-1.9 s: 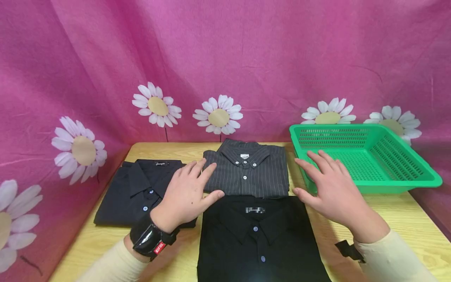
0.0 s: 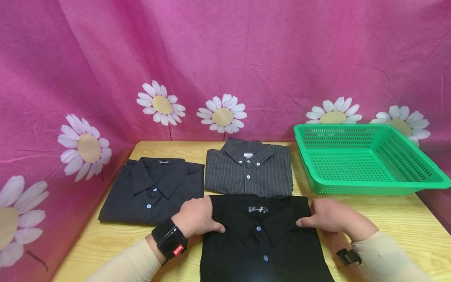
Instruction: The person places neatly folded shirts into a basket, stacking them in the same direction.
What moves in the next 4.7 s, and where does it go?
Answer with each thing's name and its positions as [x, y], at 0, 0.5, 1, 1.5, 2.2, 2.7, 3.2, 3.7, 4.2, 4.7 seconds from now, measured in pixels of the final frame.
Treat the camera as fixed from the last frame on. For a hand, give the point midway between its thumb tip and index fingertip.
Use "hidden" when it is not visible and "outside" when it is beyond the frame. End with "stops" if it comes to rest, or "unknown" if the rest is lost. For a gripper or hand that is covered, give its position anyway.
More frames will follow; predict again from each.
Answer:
folded plain black shirt: [262, 241] [262, 241] [262, 241] [263, 241] [265, 241] [269, 237] [274, 225] [284, 204] [300, 193] [324, 179]
left hand: [218, 217] [219, 225] [219, 227] [225, 219] [226, 211] [227, 206] [224, 195] [232, 179] [248, 169] [269, 157]
right hand: [306, 219] [303, 220] [302, 222] [299, 221] [294, 215] [302, 209] [315, 197] [327, 179] [342, 171] [359, 160]

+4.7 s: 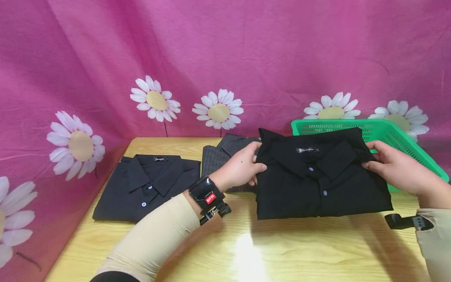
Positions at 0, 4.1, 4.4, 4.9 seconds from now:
folded plain black shirt: [321, 177] [355, 158] [354, 158] [350, 157]
left hand: [266, 154] [326, 159] [324, 157] [304, 152]
right hand: [357, 157] [381, 146] [378, 145] [357, 143]

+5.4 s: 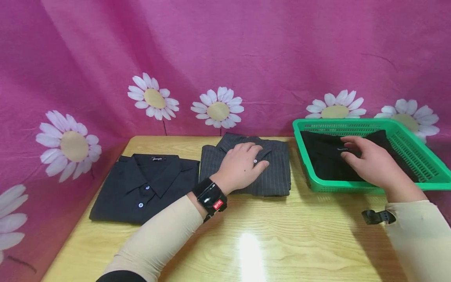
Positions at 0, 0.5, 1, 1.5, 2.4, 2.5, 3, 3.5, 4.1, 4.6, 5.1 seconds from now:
folded gray pinstriped shirt: [245, 167] [245, 167] [245, 167] [244, 168] [245, 167] [245, 167] [246, 169] [246, 174] [247, 178] [247, 180] [245, 183]
left hand: [266, 155] [233, 159] [216, 151] [212, 151] [217, 143] [218, 146] [221, 147] [220, 149] [223, 155] [221, 157] unknown
right hand: [338, 146] [315, 146] [283, 153] [276, 157] [284, 157] [283, 157] [282, 157] [280, 158] stops

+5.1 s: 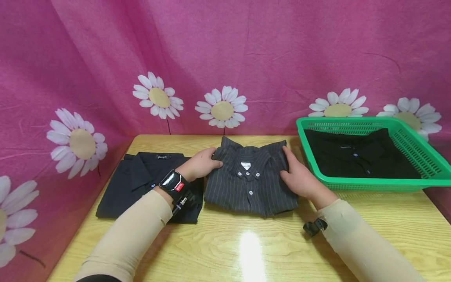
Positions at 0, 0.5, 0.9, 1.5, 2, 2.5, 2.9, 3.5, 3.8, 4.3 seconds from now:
folded gray pinstriped shirt: [249, 181] [247, 179] [250, 172] [270, 166] [290, 163] [306, 160] [319, 157] [338, 150] [346, 147] [358, 145]
right hand: [283, 156] [281, 154] [290, 146] [311, 140] [330, 138] [345, 135] [358, 131] [376, 127] [383, 123] [394, 120]

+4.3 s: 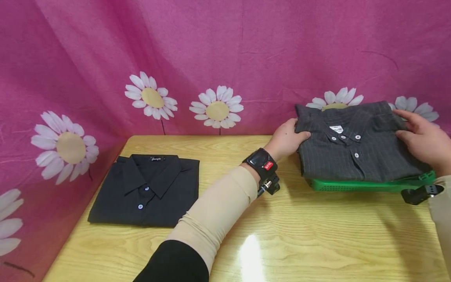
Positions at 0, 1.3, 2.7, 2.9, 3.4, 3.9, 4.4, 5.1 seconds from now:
folded gray pinstriped shirt: [354, 146] [364, 152] [360, 157] stops
left hand: [304, 127] [321, 133] [318, 138] [313, 142] [294, 151] [255, 157] [208, 160] [149, 165]
right hand: [391, 120] [400, 129] [393, 140] [392, 138] [364, 133] [322, 141] [279, 162] [238, 185]

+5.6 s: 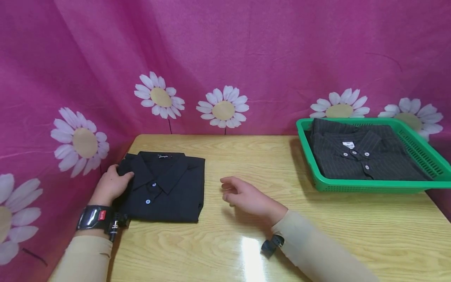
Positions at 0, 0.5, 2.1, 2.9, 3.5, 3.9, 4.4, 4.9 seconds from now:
folded dark navy shirt: [154, 187] [154, 187] [153, 188] [160, 184] [180, 172] [196, 169] [219, 162] [243, 155]
left hand: [131, 167] [128, 171] [131, 172] [131, 166] [149, 156] [164, 152] [185, 146] [204, 139]
right hand: [225, 186] [211, 185] [198, 177] [206, 170] [225, 157] [239, 152] [262, 145] [287, 136]

